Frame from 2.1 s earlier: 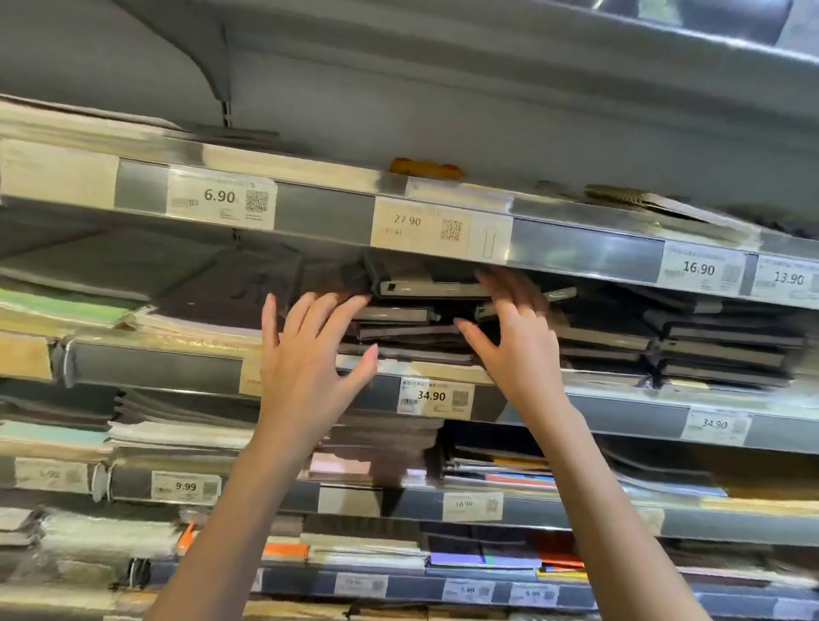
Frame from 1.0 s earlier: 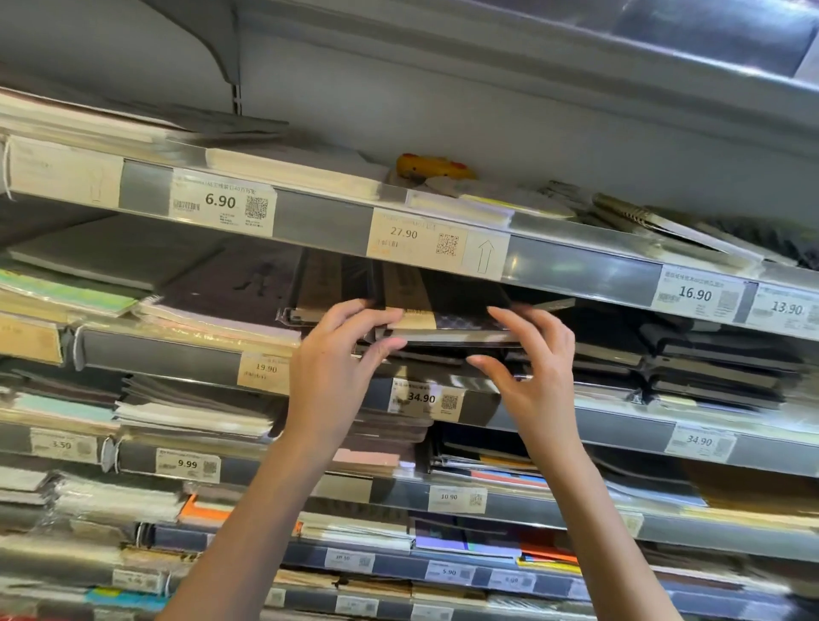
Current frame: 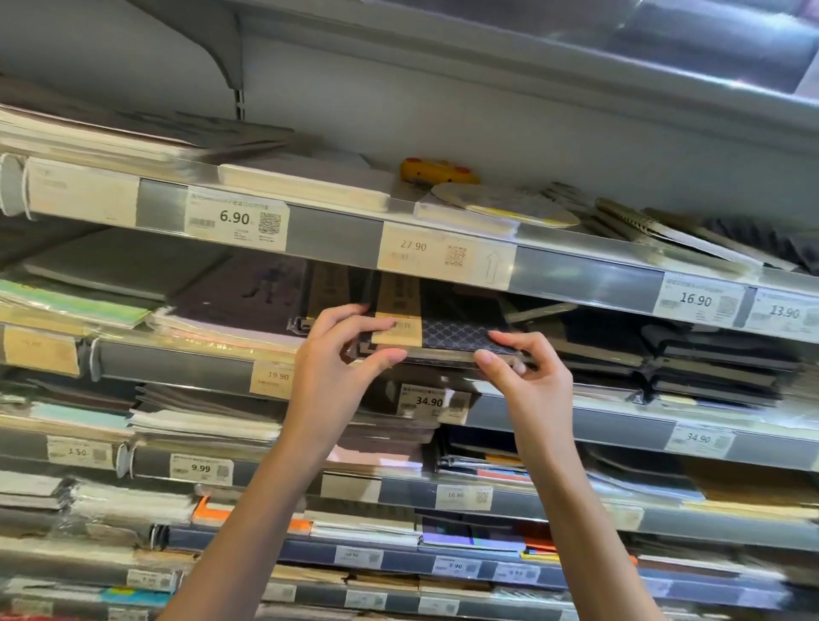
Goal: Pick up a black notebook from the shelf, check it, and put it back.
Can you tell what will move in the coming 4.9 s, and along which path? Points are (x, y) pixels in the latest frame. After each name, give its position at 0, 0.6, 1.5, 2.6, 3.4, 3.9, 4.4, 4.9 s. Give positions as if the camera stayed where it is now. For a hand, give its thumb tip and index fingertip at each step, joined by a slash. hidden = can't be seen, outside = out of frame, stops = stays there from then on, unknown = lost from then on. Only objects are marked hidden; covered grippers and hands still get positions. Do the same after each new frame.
dark patterned notebook with tan band: (442, 323) (555, 335) (676, 368) (616, 354) (605, 334) (595, 328) (601, 328) (632, 335)
dark patterned notebook with tan band: hidden hidden (536, 314) (458, 319) (459, 310) (459, 310) (473, 317) (471, 337)
left hand: (400, 349)/(395, 318) (490, 365)/(478, 302) (518, 333)/(507, 310) (419, 326)/(400, 327) (545, 335)/(532, 314) (535, 343)/(503, 334) (452, 348)/(437, 353) (464, 388)/(466, 351)
right hand: (480, 352)/(490, 340) (593, 361)/(599, 346) (749, 421)/(734, 397) (681, 387)/(682, 376) (635, 355)/(648, 343) (621, 355)/(634, 331) (616, 360)/(631, 335) (498, 375)/(523, 337)

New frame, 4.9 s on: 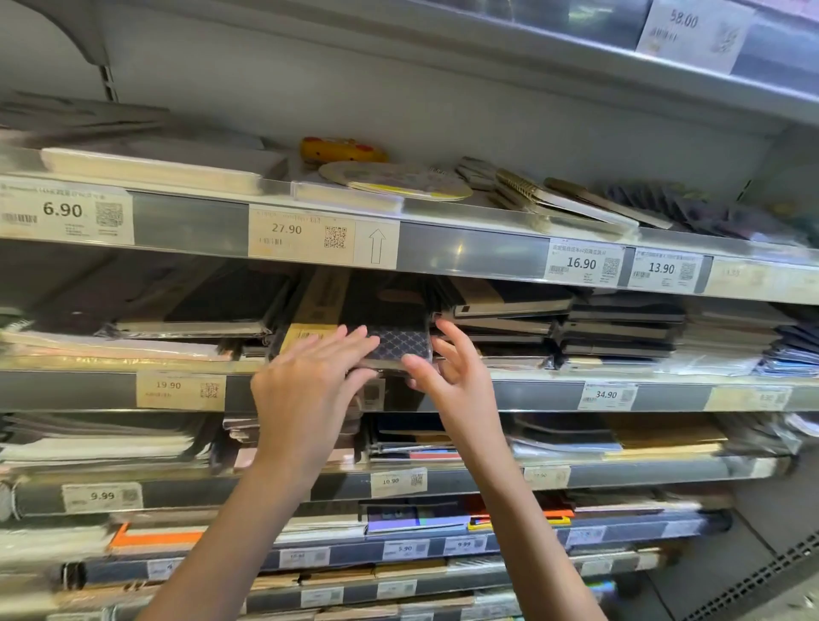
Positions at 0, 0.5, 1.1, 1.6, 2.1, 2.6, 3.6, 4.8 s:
dark patterned notebook with tan band: (505, 298) (505, 298) (505, 298) (505, 298) (505, 298) (505, 298) (498, 303) (513, 321)
dark patterned notebook with tan band: (361, 323) (356, 328) (393, 328) (509, 314) (522, 294) (504, 291) (492, 285) (500, 297)
left hand: (372, 375)/(370, 337) (350, 396)/(349, 350) (371, 396)/(357, 344) (469, 334)/(461, 285) (469, 290)/(463, 276) (435, 341)/(412, 314) (391, 334)/(407, 314) (459, 327)/(412, 273)
right hand: (399, 358)/(429, 316) (412, 375)/(438, 324) (465, 371)/(489, 309) (561, 321)/(574, 298) (563, 305)/(569, 297) (517, 327)/(548, 293) (536, 338)/(535, 292) (565, 299)/(599, 279)

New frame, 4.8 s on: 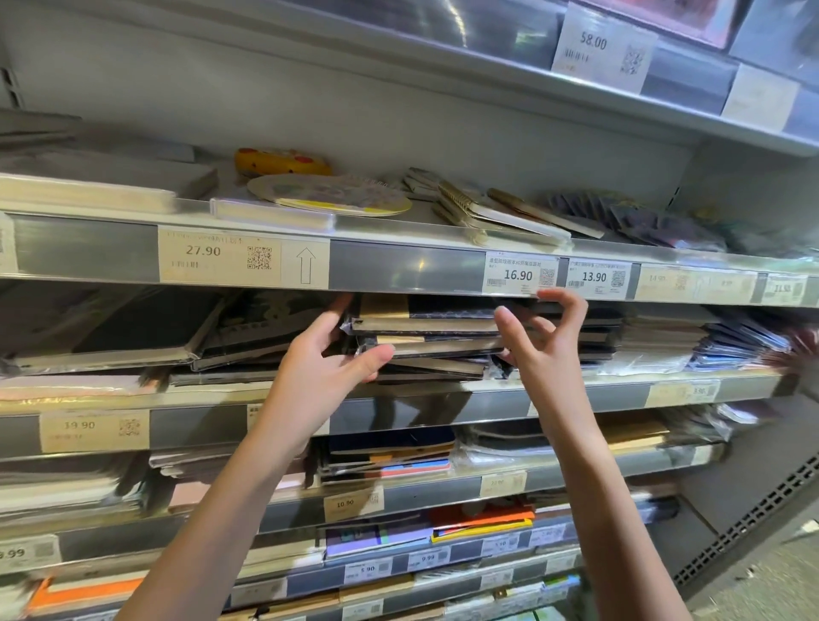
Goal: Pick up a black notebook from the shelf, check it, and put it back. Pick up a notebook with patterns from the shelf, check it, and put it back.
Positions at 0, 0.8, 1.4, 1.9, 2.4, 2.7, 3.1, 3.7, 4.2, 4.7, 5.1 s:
dark patterned notebook with tan band: (435, 344) (468, 457) hidden hidden hidden hidden hidden hidden hidden hidden hidden
dark patterned notebook with tan band: (433, 315) (444, 358) (432, 401) (359, 411) (207, 425) (191, 426) (193, 431) (246, 436) (252, 432) (284, 546) (303, 544)
dark patterned notebook with tan band: hidden hidden hidden hidden (419, 331) (419, 331) (424, 349) (437, 360) (375, 393) (321, 405) (297, 412)
left hand: (397, 345)/(351, 290) (393, 460)/(375, 369) (389, 408)/(381, 392) (285, 437)/(298, 410) (108, 490)/(177, 405) (82, 491)/(158, 400) (94, 487)/(160, 399) (202, 472)/(204, 417) (211, 442)/(228, 417) (181, 469)/(250, 415) (221, 532)/(268, 434)
right hand: (501, 312)/(535, 290) (511, 362)/(470, 361) (505, 459)/(486, 391) (463, 409)/(427, 391) (451, 362)/(462, 374) (431, 371)/(456, 336) (436, 407)/(447, 369) (491, 403)/(491, 371) (444, 455)/(442, 403) (398, 459)/(403, 398) (391, 454)/(380, 408)

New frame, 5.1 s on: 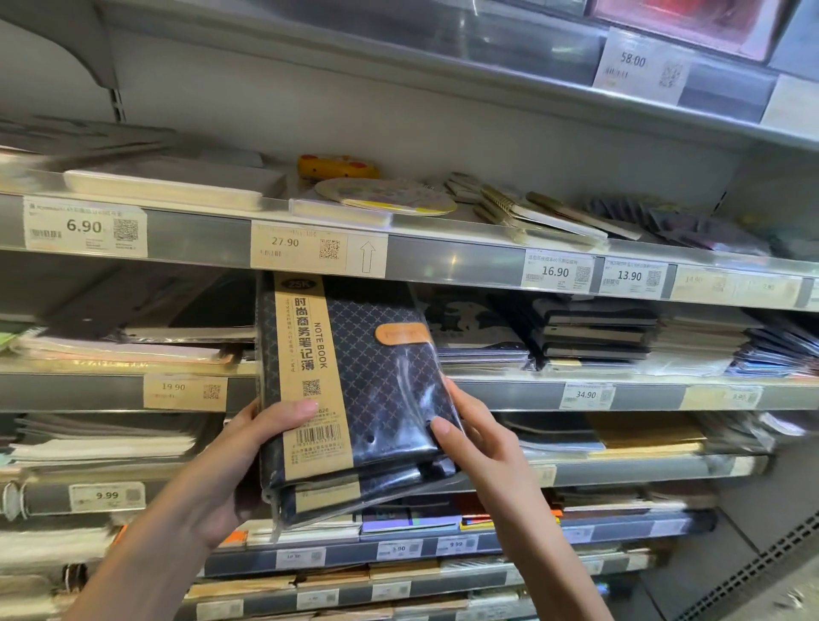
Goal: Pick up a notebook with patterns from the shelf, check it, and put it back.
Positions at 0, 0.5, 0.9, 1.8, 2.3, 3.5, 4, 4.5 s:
dark patterned notebook with tan band: (365, 487) (360, 473) (328, 482) (307, 471) (296, 461) (203, 507) (281, 508) (388, 511)
dark patterned notebook with tan band: (361, 378) (350, 371) (318, 374) (303, 366) (297, 358) (201, 386) (279, 388) (384, 391)
black notebook with grey cover picture: (473, 328) (476, 324) (457, 323) (445, 325) (433, 318) (366, 306) (365, 305) (355, 305)
left hand: (313, 456)/(331, 400) (281, 465)/(318, 389) (248, 476)/(289, 397) (251, 464)/(276, 385) (250, 391)/(184, 300) (126, 408)/(89, 315) unknown
right hand: (437, 421)/(428, 381) (490, 361)/(499, 333) (471, 359)/(488, 336) (474, 367)/(467, 347) (476, 368)/(472, 344) (393, 347)/(390, 328) (376, 324)/(367, 299) (498, 342)/(447, 334)

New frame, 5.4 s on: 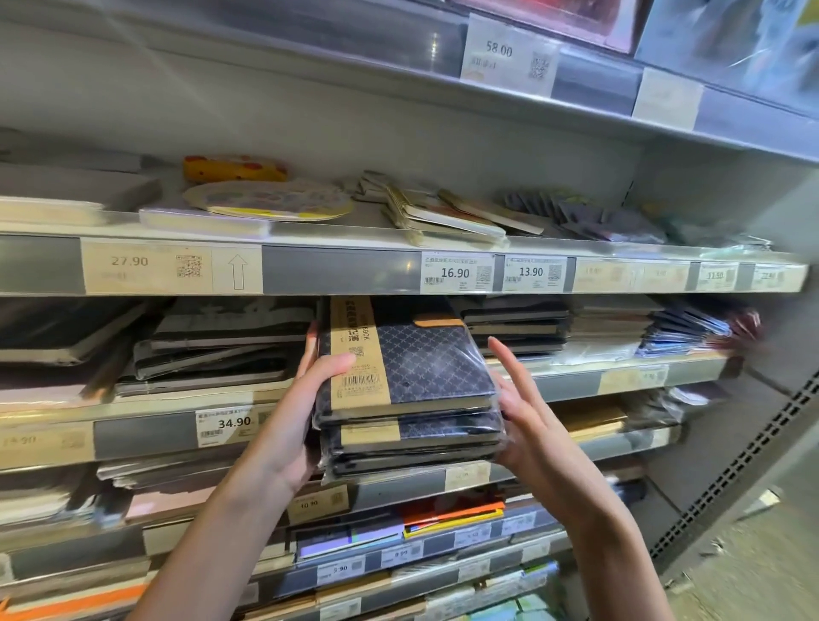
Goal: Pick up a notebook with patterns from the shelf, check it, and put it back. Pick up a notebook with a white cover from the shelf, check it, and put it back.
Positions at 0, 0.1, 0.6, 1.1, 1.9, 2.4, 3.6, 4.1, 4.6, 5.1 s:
dark patterned notebook with tan band: (409, 429) (410, 432) (405, 422) (395, 373) (397, 334) (384, 333) stops
dark patterned notebook with tan band: (404, 357) (406, 358) (396, 354) (386, 328) (393, 312) (370, 305) stops
black notebook with white label and gold cord: hidden hidden hidden hidden hidden hidden hidden (520, 305) (519, 309) (554, 336)
notebook with pale label and green lettering: hidden hidden hidden hidden hidden hidden (512, 330) (524, 341) (509, 342) (502, 367)
left hand: (361, 356)/(337, 322) (363, 354)/(347, 326) (407, 463)/(398, 368) (376, 406)/(379, 337) (377, 363)/(355, 337) (424, 364)/(426, 327) (483, 352)/(479, 324) (501, 355)/(494, 340) (511, 357)/(501, 350) (522, 381)/(503, 351)
right hand: (480, 415)/(482, 343) (459, 449)/(471, 348) (428, 442)/(452, 347) (418, 408)/(432, 332) (425, 350)/(429, 301) (484, 363)/(497, 327) (520, 345)/(532, 300) (541, 357)/(536, 319) (533, 329)/(521, 301) (581, 384)/(577, 359)

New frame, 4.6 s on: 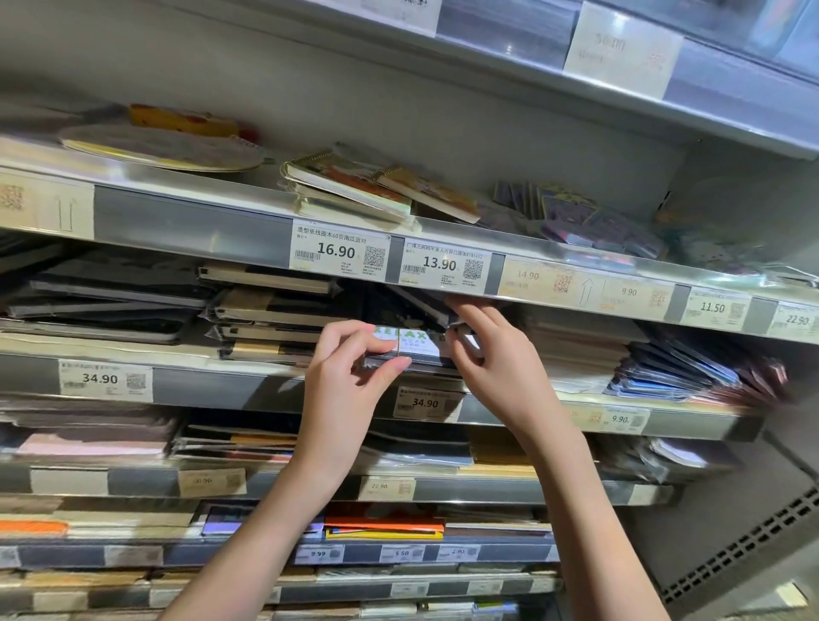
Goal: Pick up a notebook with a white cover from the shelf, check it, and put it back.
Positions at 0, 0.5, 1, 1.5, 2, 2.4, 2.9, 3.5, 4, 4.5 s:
black notebook with white label and gold cord: (433, 309) (443, 344) (450, 358) (450, 388) (438, 393) (432, 403) (352, 412) (166, 380) (14, 322) (25, 291)
notebook with pale label and green lettering: (407, 344) (386, 371) (386, 383) hidden hidden hidden hidden hidden hidden hidden
left hand: (405, 363)/(396, 352) (411, 392)/(387, 353) (416, 403)/(401, 343) (389, 421)/(372, 332) (390, 401)/(371, 332) (393, 406)/(383, 326) (300, 440)/(280, 341) (78, 406)/(115, 367) outside outside
right hand: (448, 335)/(445, 301) (468, 409)/(476, 378) (496, 387)/(522, 366) (503, 386)/(504, 375) (492, 380)/(501, 347) (482, 424)/(487, 384) (411, 429)/(429, 379) (240, 391)/(285, 346) (59, 372)/(155, 295) (89, 326)/(151, 286)

